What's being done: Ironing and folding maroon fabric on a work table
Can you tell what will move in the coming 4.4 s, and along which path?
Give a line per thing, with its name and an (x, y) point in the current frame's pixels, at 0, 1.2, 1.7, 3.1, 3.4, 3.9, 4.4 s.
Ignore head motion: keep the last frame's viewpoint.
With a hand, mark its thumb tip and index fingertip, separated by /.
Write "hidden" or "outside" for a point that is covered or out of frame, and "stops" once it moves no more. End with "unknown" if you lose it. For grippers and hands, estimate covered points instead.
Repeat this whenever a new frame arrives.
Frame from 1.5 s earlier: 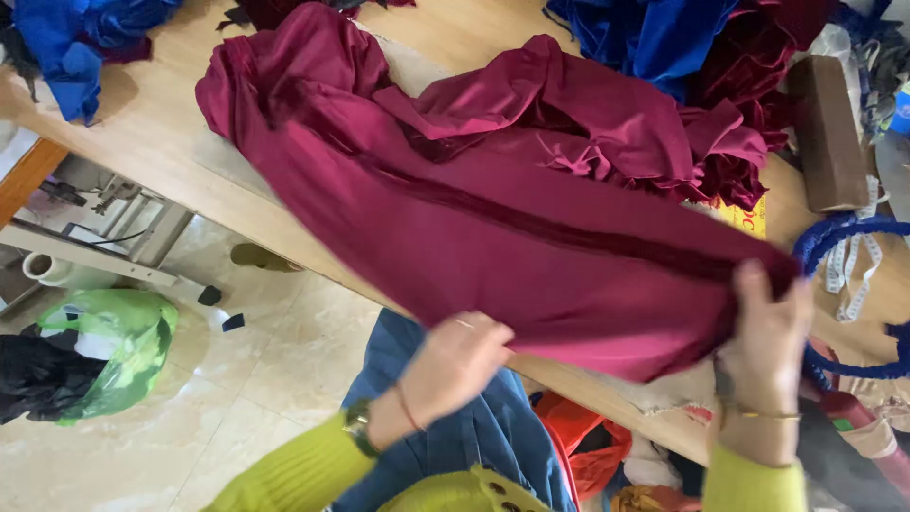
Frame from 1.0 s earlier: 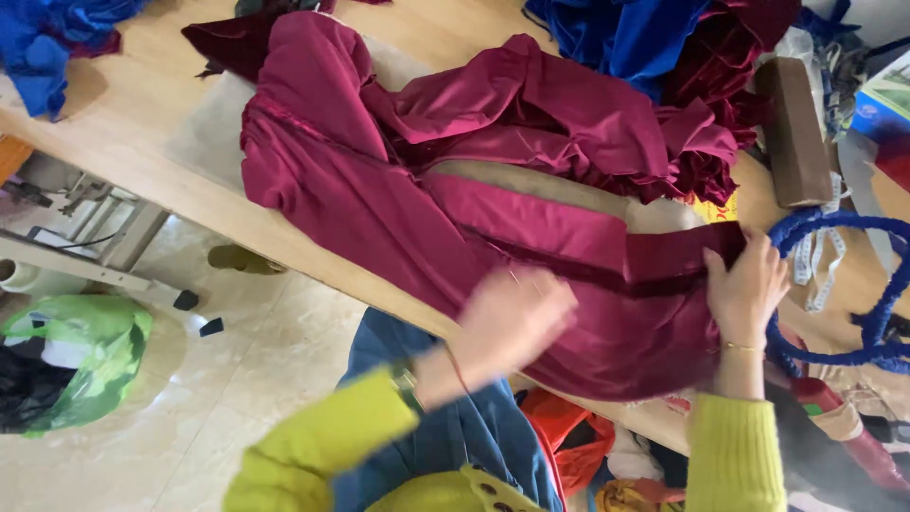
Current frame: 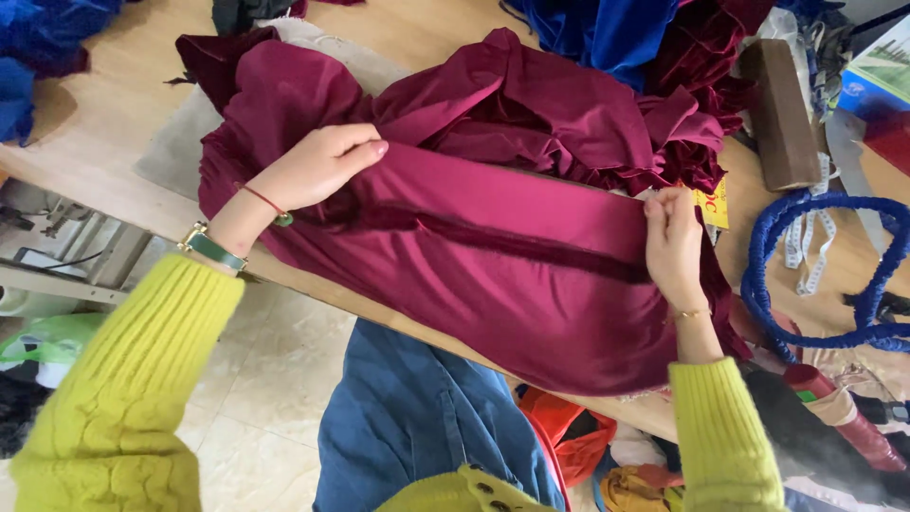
maroon velvet dress: (441, 235) (448, 245) (450, 240) (291, 161) stops
maroon pressing cloth: (519, 100) (519, 100) (519, 100) (626, 120) (668, 115) (542, 119) (592, 81)
left hand: (379, 150)/(378, 167) (397, 248)/(393, 178) (482, 287)/(478, 221) (569, 82)/(564, 84) (660, 126)/(678, 99) (756, 127)/(744, 117) (410, 2)/outside
right hand: (656, 203)/(657, 202) (578, 368)/(596, 318) (571, 295)/(569, 249) outside (904, 44)/(874, 60) (682, 163)/(700, 128) (839, 96)/(843, 85)

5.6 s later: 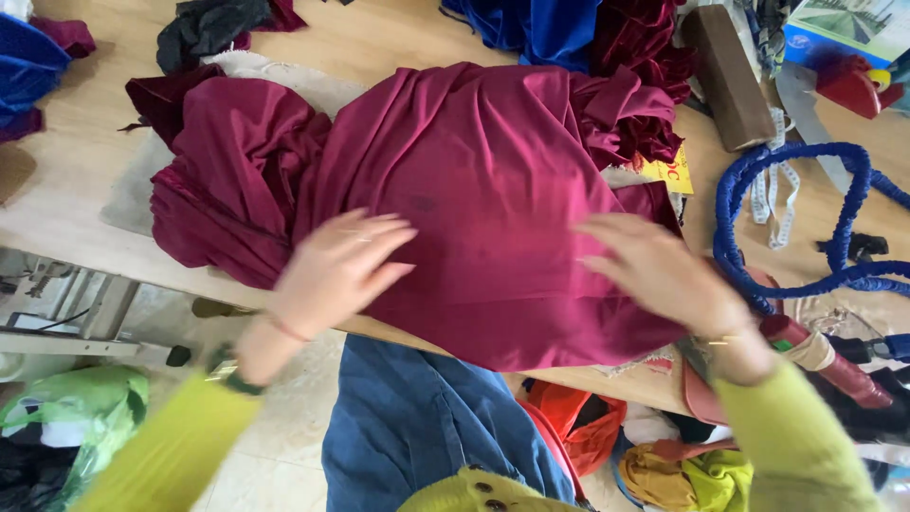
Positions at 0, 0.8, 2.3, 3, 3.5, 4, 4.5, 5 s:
maroon pressing cloth: (476, 199) (474, 190) (333, 159) stops
steam iron with red handle and blue hose: (825, 377) (825, 377) (398, 208) (557, 251) (510, 241) (378, 218) (585, 255) (452, 231)
left hand: (411, 261)/(412, 232) (415, 267)/(395, 216) (133, 161)/(150, 147) (128, 184)/(107, 167) (137, 183)/(106, 168) stops
right hand: (580, 260)/(571, 226) (660, 326)/(700, 271) (353, 180)/(401, 155) (547, 230)/(583, 206) (489, 226)/(527, 187) (327, 199)/(372, 161) (586, 233)/(591, 180) (431, 209)/(472, 168)

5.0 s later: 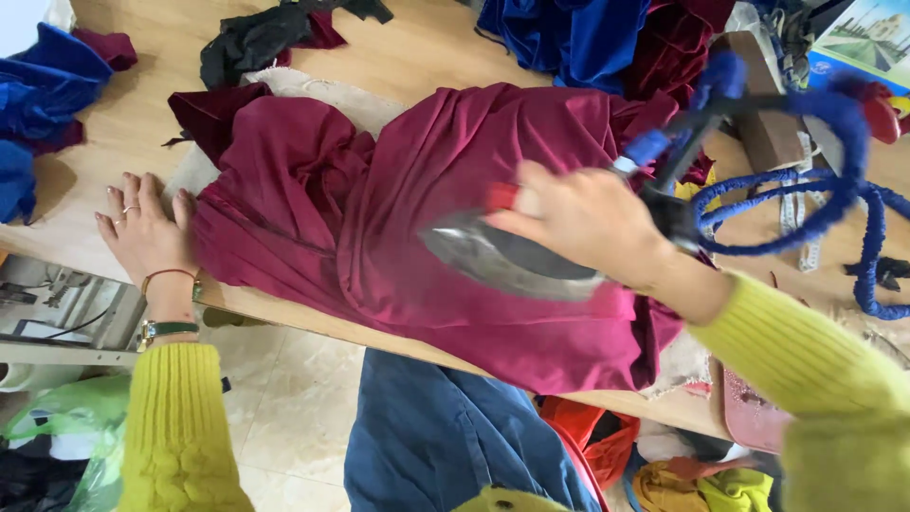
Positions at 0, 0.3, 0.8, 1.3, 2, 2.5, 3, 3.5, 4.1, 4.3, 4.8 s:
maroon pressing cloth: (469, 171) (469, 171) (469, 171) (469, 171) (469, 171) (469, 171) (469, 171) (469, 171) (469, 171) (554, 214) (551, 104)
steam iron with red handle and blue hose: (526, 249) (448, 224) (614, 263) (566, 260) (519, 244) (563, 254) (525, 234) (731, 328) (808, 381) (806, 382) (814, 385)
left hand: (180, 192)/(153, 177) (178, 192)/(151, 177) (182, 192)/(152, 175) (181, 192)/(152, 180) (176, 194)/(149, 177) (178, 193)/(149, 179) (176, 195)/(152, 180) (169, 182)/(136, 166) (457, 308)/(455, 303) (456, 303)/(451, 300) (515, 7)/(502, 41)
right hand: (494, 224)/(535, 185) (388, 190)/(438, 159) (609, 242)/(645, 213) (549, 240)/(595, 207) (492, 232)/(526, 184) (544, 239)/(578, 201) (483, 234)/(518, 176) (743, 320)/(743, 279) (825, 381)/(838, 343) (818, 379)/(834, 349) (815, 369)/(835, 347)

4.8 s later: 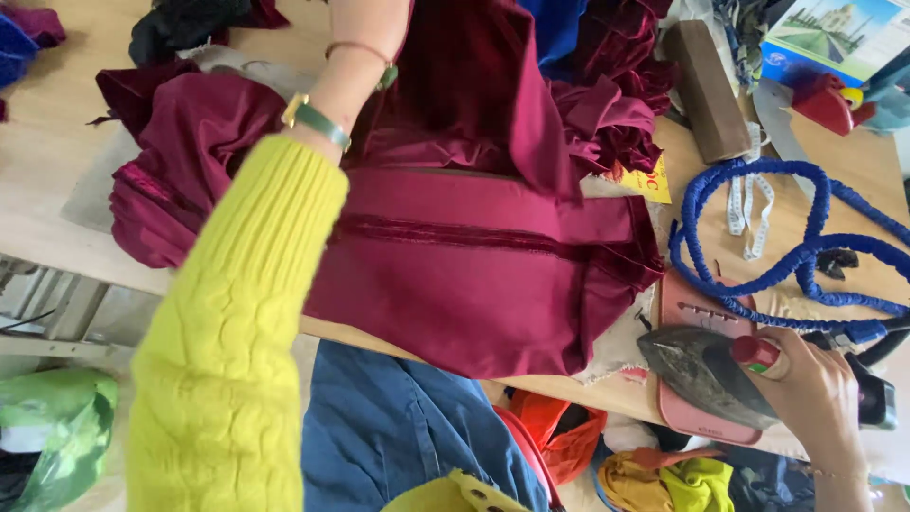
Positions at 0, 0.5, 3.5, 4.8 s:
maroon velvet dress: (398, 263) (397, 264) (444, 226) (441, 262)
maroon pressing cloth: (462, 92) (429, 86) stops
left hand: outside/(422, 28) (418, 185)/(413, 175) (336, 150)/(316, 181) (317, 124)/(316, 134)
right hand: (744, 362)/(763, 340) (667, 347)/(692, 289) unknown

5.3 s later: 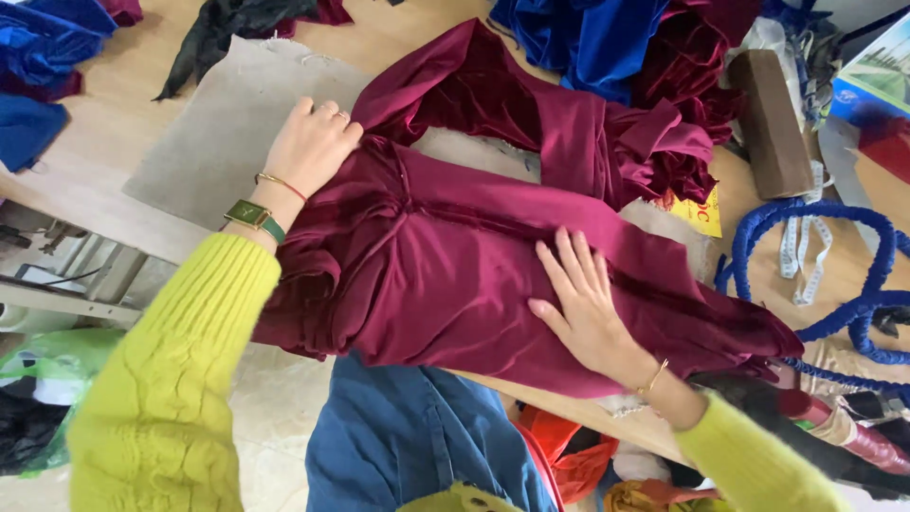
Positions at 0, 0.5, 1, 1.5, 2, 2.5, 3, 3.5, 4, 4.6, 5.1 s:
maroon velvet dress: (462, 270) (480, 281) (476, 281) (477, 274) (488, 283) (480, 277) (446, 276) (413, 247) (417, 247) (445, 248) (445, 161)
left hand: (360, 142)/(353, 138) (458, 273)/(466, 225) (463, 177)/(451, 171) (467, 161)/(455, 154) (495, 251)/(499, 202) (404, 263)/(382, 205) (174, 251)/(173, 258) (230, 117)/(202, 98) (367, 274)/(367, 266) (282, 178)/(298, 180) (287, 69)/(275, 29)
right hand: (538, 296)/(543, 240) (596, 315)/(603, 271) (565, 194)/(558, 182) (567, 176)/(562, 166) (601, 232)/(620, 245) (624, 258)/(623, 265) (557, 316)/(569, 267) (594, 317)/(601, 276) (611, 336)/(611, 331) (795, 263)/(783, 265) (816, 153)/(822, 142)

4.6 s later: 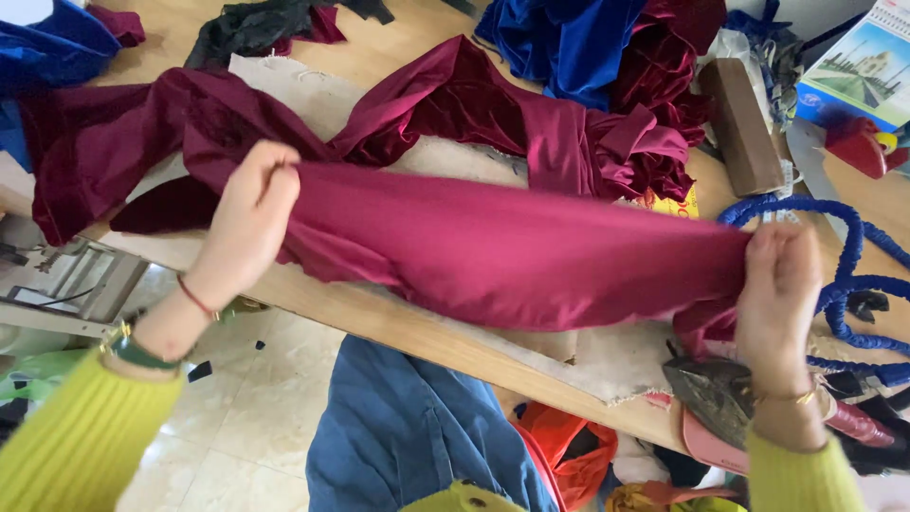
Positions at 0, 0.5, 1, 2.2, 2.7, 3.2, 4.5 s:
maroon velvet dress: (441, 235) (438, 155) (452, 31) (406, 219) (414, 219) (416, 215) (398, 213)
left hand: (288, 171)/(302, 174) (293, 70)/(281, 35) unknown
right hand: (764, 238)/(754, 241) (775, 138)/(780, 129) (869, 125)/(856, 109) (587, 216)/(596, 211) (578, 197)/(592, 199) (563, 219)/(561, 183) (532, 129)/(549, 108)

